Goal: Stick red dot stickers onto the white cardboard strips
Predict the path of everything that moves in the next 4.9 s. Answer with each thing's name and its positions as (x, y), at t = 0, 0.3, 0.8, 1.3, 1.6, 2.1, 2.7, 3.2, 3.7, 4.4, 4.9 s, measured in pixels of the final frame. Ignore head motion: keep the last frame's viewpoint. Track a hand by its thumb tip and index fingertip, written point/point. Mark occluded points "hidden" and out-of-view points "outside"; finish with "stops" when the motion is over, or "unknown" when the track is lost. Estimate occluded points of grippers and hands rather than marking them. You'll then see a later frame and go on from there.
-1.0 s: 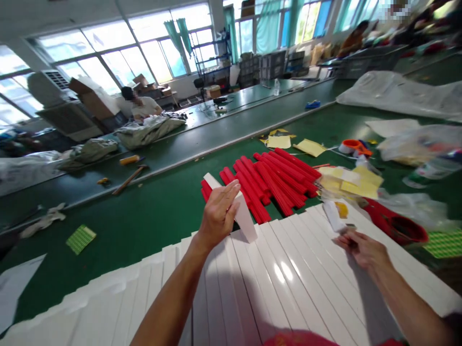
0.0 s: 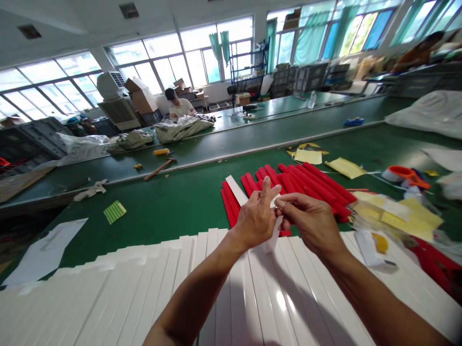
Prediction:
long white cardboard box: (273, 225) (272, 223) (268, 223) (273, 226) (278, 267) (269, 279) (260, 290) stops
long white cardboard box: (238, 192) (238, 192) (238, 192) (238, 192) (238, 192) (247, 190) (256, 206) (281, 218) (287, 214) (297, 228) (299, 226)
bundle of red sticks: hidden hidden hidden hidden hidden hidden hidden (302, 199) (362, 150) (415, 101) (328, 137)
left hand: (273, 212)/(270, 178) (274, 210)/(263, 178) (268, 220)/(274, 196) (259, 208)/(250, 187) (238, 214)/(240, 201) (249, 196)/(257, 191) (263, 207)/(253, 188) (292, 222)/(281, 210) (297, 220)/(285, 205) (310, 231)/(295, 203) (308, 227)/(292, 195)
right hand: (277, 201)/(277, 203) (272, 201)/(283, 206) (273, 204)/(279, 212) (268, 232)/(277, 225) (272, 244)/(280, 245) (263, 255)/(272, 265) (256, 231)/(260, 227) (295, 214)/(301, 207) (345, 182)/(336, 177) (324, 205)/(323, 183) (306, 208)/(303, 199)

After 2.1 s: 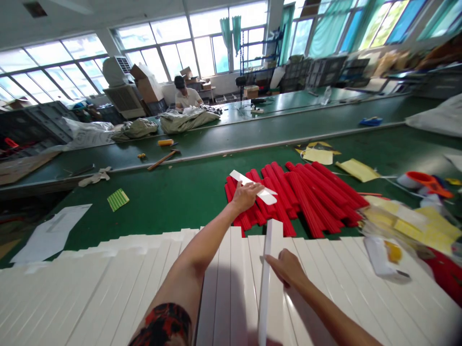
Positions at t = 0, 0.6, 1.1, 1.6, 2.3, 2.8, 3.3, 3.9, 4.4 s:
long white cardboard box: (272, 281) (262, 291) stops
long white cardboard box: (253, 187) (266, 205) (294, 221) (300, 217) (312, 233) (315, 232) (307, 228) (308, 222) (299, 229)
bundle of red sticks: hidden hidden (310, 200) (397, 152) outside (365, 134) (338, 171) (307, 210) (301, 205)
left hand: (255, 194)/(264, 189) (277, 208)/(264, 187) (306, 227)/(293, 212) (310, 224)/(298, 207) (325, 237)/(310, 206) (323, 232)/(307, 196) (316, 229)/(296, 193) (317, 228)/(293, 197) (294, 206)/(295, 203)
right hand: (266, 255)/(275, 265) (262, 231)/(266, 227) (303, 215)/(309, 209) (373, 187)/(360, 180) (354, 213)/(353, 187) (328, 213)/(323, 203) (425, 206)/(433, 125) (322, 204)/(304, 198) (301, 197)/(297, 189)

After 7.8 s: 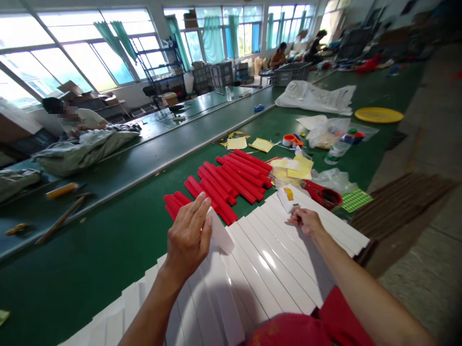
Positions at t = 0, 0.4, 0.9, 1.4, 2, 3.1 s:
long white cardboard box: (222, 293) (222, 293) (222, 293) (222, 293) (222, 293) (206, 301)
long white cardboard box: (219, 232) (212, 236) (212, 226) (208, 230) (215, 221) (224, 289)
left hand: (210, 219)/(215, 201) (207, 212)/(208, 194) (217, 214)/(203, 186) (215, 218)/(210, 196) (213, 215)/(200, 189) (218, 296)/(200, 275)
right hand: (294, 210)/(299, 213) (279, 213)/(285, 214) (214, 206)/(220, 209) (212, 212)/(221, 212) (216, 228)/(225, 219) (214, 273)/(220, 275)

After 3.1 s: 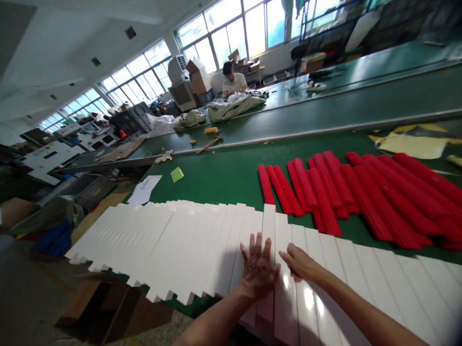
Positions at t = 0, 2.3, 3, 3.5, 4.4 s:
right hand: (281, 251)/(285, 257) outside outside outside outside

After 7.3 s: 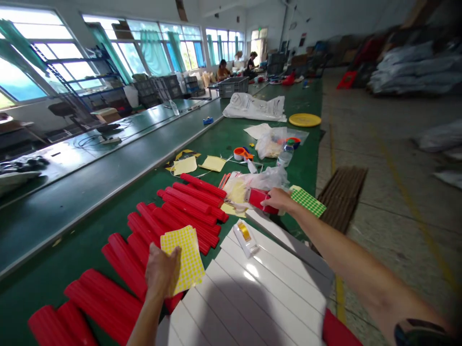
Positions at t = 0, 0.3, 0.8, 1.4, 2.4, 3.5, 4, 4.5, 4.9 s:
clear plastic bag of sticker sheets: (254, 185) (254, 185) (266, 182) (264, 184) hidden (238, 165) (148, 98) outside outside
red packing tape dispenser: (263, 201) (263, 204) (278, 209) (294, 220) (378, 209) (301, 176) stops
green dot sticker sheet: (308, 202) (308, 202) (308, 202) (308, 202) (308, 202) hidden hidden (270, 311) (253, 341)
left hand: (180, 246)/(162, 242) (232, 201)/(236, 177) (245, 184)/(243, 184) (247, 189)/(246, 189) unknown
right hand: (262, 203)/(268, 202) (263, 209)/(269, 207) (284, 219)/(289, 219) (300, 236)/(306, 240) (378, 220)/(384, 221) unknown

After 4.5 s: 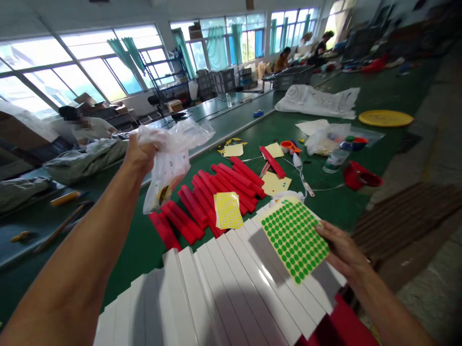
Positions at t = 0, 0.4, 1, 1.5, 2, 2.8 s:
clear plastic bag of sticker sheets: (171, 159) (196, 229) (194, 243) (193, 243) (183, 242) (185, 244)
green dot sticker sheet: (296, 239) (277, 262) (276, 271) (258, 269) (217, 260) (225, 260)
left hand: (167, 135)/(162, 133) (186, 239)/(189, 233) (203, 255)/(191, 253) (173, 225)/(174, 214) (176, 226)/(182, 223) (167, 241)/(175, 230)
right hand: (314, 229)/(316, 229) (292, 252)/(293, 251) (289, 259)/(292, 259) (274, 251)/(268, 239) (227, 241)/(225, 235) (236, 249)/(236, 250)

